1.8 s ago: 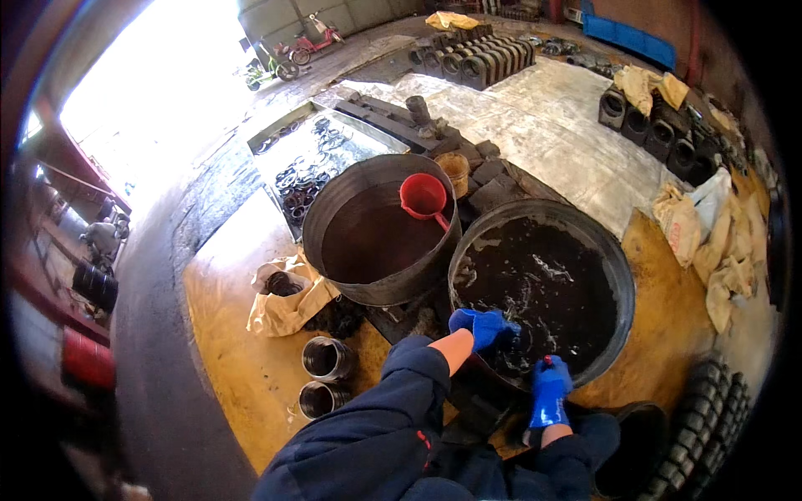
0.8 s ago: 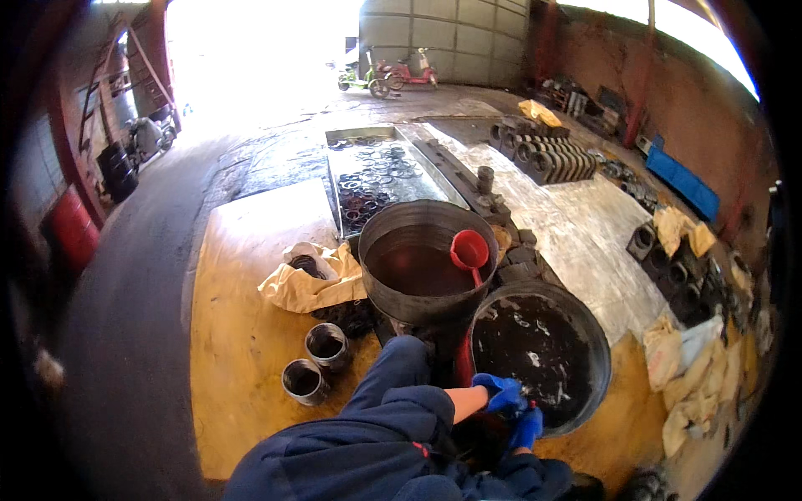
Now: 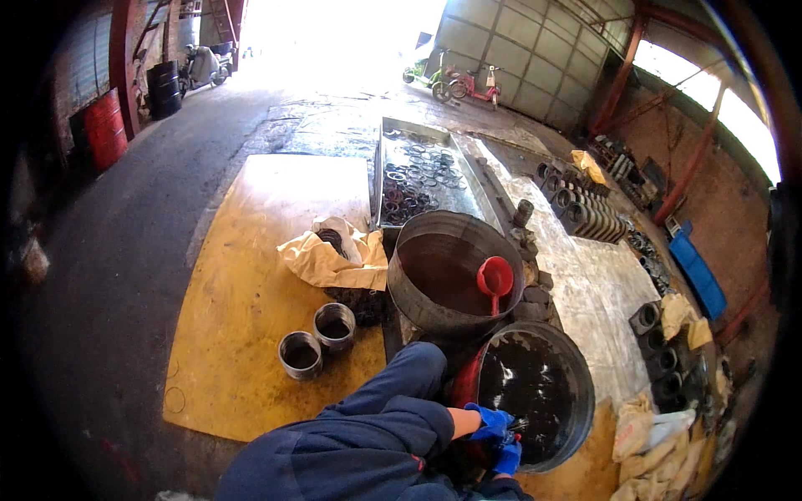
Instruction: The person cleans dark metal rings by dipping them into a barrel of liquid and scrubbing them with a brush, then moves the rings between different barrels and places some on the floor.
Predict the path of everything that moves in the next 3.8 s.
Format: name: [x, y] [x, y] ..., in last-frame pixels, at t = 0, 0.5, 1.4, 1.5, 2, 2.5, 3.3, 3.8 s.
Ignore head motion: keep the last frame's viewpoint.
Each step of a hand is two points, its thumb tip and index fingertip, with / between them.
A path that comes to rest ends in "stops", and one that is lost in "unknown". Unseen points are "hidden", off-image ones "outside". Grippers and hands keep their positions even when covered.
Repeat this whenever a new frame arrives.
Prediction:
red-handled brush: [515, 437] [500, 436] [501, 432] [504, 432] [503, 430] stops
bunch of dark metal rings: [509, 428] [500, 424] [515, 418] [515, 418] [511, 419] [533, 374] [557, 377] [543, 385]
left hand: [511, 438]/[511, 433] [502, 434]/[503, 431] [493, 428]/[493, 427] [493, 430]/[493, 430] [497, 434]/[497, 434] [561, 360]/[561, 379] [577, 370]/[572, 371] [556, 381]/[566, 373]

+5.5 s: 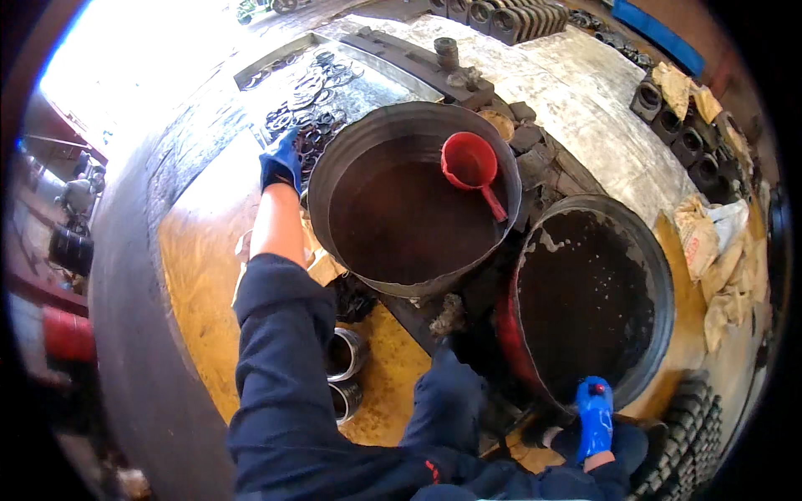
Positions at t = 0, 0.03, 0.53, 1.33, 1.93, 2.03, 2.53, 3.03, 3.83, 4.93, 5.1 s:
red-handled brush: [598, 390] [597, 389] [594, 385] [578, 378] hidden hidden hidden hidden hidden [551, 393] [551, 393]
bunch of dark metal rings: hidden hidden hidden hidden hidden hidden hidden hidden [610, 462] [592, 352] [587, 336]
left hand: [291, 137]/[294, 129] [293, 140]/[296, 132] [325, 154]/[328, 140] [580, 352]/[581, 343] [558, 383]/[557, 371] [555, 383]/[553, 371] [545, 388]/[545, 372] [546, 389]/[545, 374] [545, 386]/[544, 371] [604, 338]/[600, 342] [595, 335]/[596, 338]
right hand: [583, 386]/[586, 384] [583, 387]/[586, 384] [582, 383]/[586, 381] [568, 382]/[572, 371] [664, 444]/[658, 449] [652, 452]/[647, 457] [600, 457]/[601, 458] [593, 455]/[593, 459] [614, 462]/[611, 463] [587, 351]/[584, 345] [571, 344]/[571, 344]

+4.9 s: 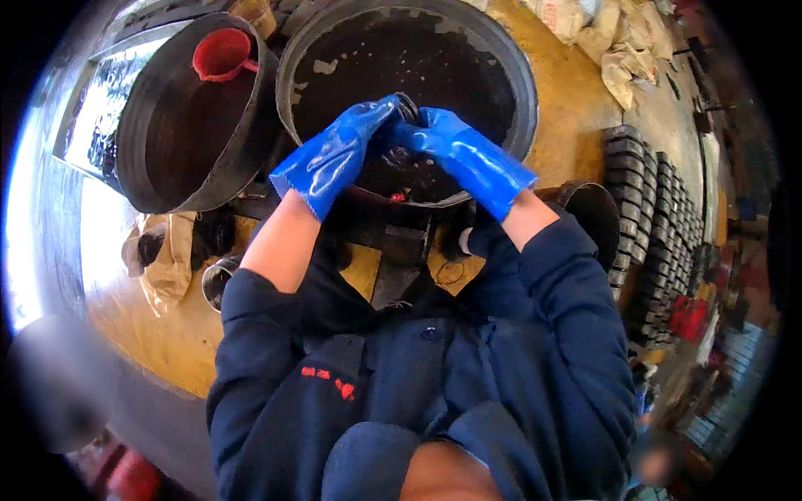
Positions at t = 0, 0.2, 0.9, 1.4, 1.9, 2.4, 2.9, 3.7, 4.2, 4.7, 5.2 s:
red-handled brush: [399, 195] [399, 195] [399, 195] [399, 195] [396, 196] [459, 108] [465, 102] [431, 106] [406, 158] [431, 120] [397, 152]
bunch of dark metal rings: [402, 130] [386, 119] [381, 104] [357, 118] [362, 124] [389, 127] [406, 140] [375, 138] [372, 146] [385, 149] [358, 149]
left hand: [392, 107]/[403, 115] [374, 110]/[389, 113] [360, 94]/[366, 93] [355, 98]/[366, 96] [365, 104]/[374, 105] [387, 127]/[394, 123] [385, 128]/[391, 121] [375, 112]/[380, 126] [357, 110]/[373, 125] [374, 117]/[392, 138] [356, 115]/[370, 125]
right hand: [397, 133]/[401, 129] [380, 137]/[390, 137] [393, 105]/[400, 108] [445, 128]/[453, 131] [409, 195]/[392, 183] [439, 110]/[438, 111] [437, 98]/[438, 106] [416, 112]/[415, 115] [395, 169]/[391, 164] [413, 127]/[415, 127] [383, 164]/[386, 166]

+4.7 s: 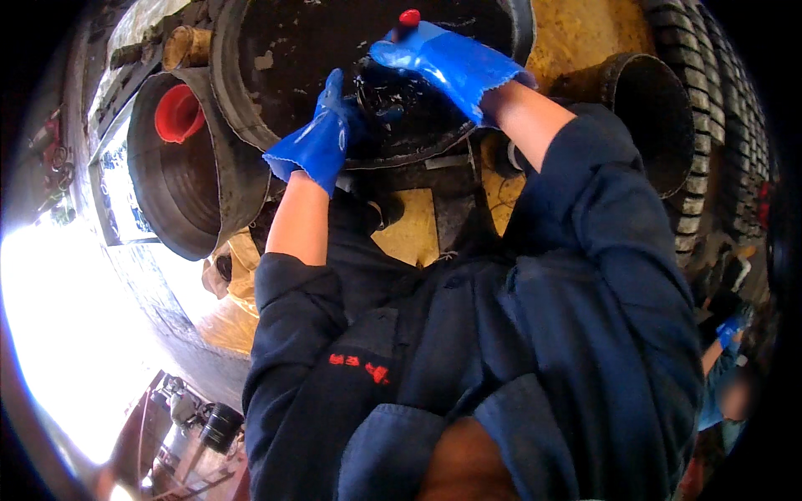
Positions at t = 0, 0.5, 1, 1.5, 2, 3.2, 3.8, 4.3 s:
red-handled brush: [393, 48] [364, 111] [402, 55] [402, 31] [399, 41] [376, 38] [393, 29] [410, 18]
bunch of dark metal rings: [372, 95] [344, 110] [345, 105] [345, 85] [344, 86] [347, 85] [356, 78] [374, 70]
left hand: [339, 71]/[376, 79] [321, 79]/[344, 78] [350, 109]/[362, 94] [342, 89]/[344, 69] [342, 85]/[344, 68] [348, 86]/[353, 75] [342, 84]/[348, 72] [389, 83]/[388, 71]
right hand: [385, 60]/[392, 56] [363, 124]/[372, 122] [393, 65]/[405, 58] [373, 36]/[385, 35] [383, 45]/[393, 43] [365, 44]/[373, 41] [377, 36]/[385, 33] [400, 31]/[413, 35]

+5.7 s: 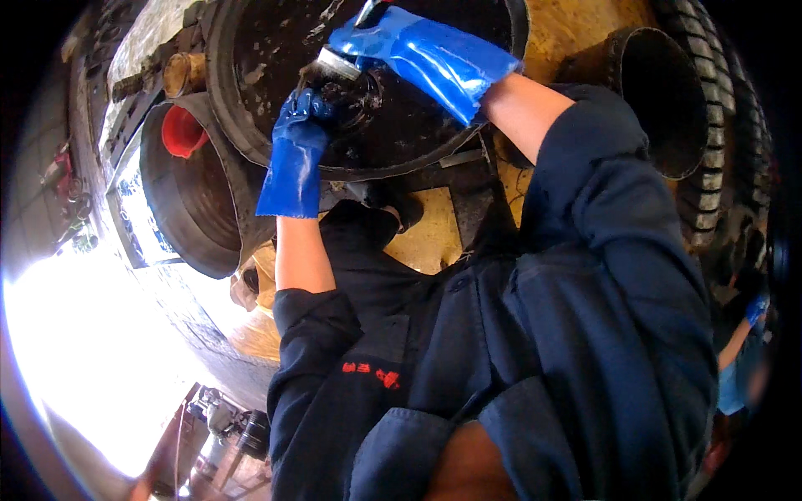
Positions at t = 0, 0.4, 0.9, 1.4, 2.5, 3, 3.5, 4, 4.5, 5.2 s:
red-handled brush: [347, 48] [402, 38] [414, 26] [374, 34] [391, 32] [427, 30] [348, 39] [341, 44] [381, 29] [413, 42]
bunch of dark metal rings: [342, 98] [364, 95] [372, 91] [351, 85] [359, 96] [357, 95] [333, 93] [339, 90] [356, 98] [344, 97]
left hand: [304, 93]/[304, 89] [357, 100]/[356, 79] [370, 84]/[377, 82] [354, 82]/[354, 81] [367, 90]/[375, 88] [365, 89]/[370, 93] [327, 91]/[328, 72] [302, 81]/[308, 75] [351, 106]/[353, 87] [348, 95]/[355, 100]
right hand: [346, 43]/[358, 42] [394, 45]/[405, 40] [406, 30]/[419, 27] [375, 29]/[380, 34] [394, 29]/[402, 36] [413, 34]/[423, 31] [355, 42]/[367, 38] [348, 44]/[360, 40] [381, 27]/[393, 25] [398, 44]/[409, 46]

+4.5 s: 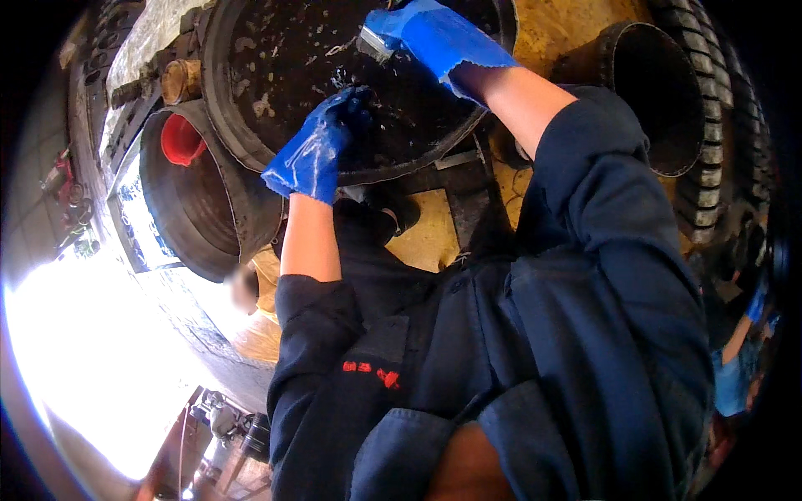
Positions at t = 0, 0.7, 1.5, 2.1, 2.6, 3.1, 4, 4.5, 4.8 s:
red-handled brush: [380, 33] [411, 46] [395, 41] [407, 29] [381, 32] [382, 43] [369, 71] [350, 64] [372, 68]
bunch of dark metal rings: [355, 100] [343, 99] [329, 83] [350, 70] [336, 86] [317, 81] [331, 63] [338, 77] [337, 72]
left hand: [350, 108]/[353, 89] [348, 97]/[354, 102] [300, 85]/[309, 74] [369, 84]/[377, 77] [344, 94]/[350, 92] [283, 91]/[295, 71] [313, 70]/[325, 59] [318, 72]/[327, 62] [328, 74]/[337, 64]
right hand: [379, 30]/[391, 29] [396, 48]/[407, 49] [393, 41]/[383, 40] [401, 20]/[414, 40] [394, 35]/[404, 48] [375, 43]/[379, 43] [340, 71]/[353, 75] [351, 63]/[355, 50] [369, 84]/[367, 73]

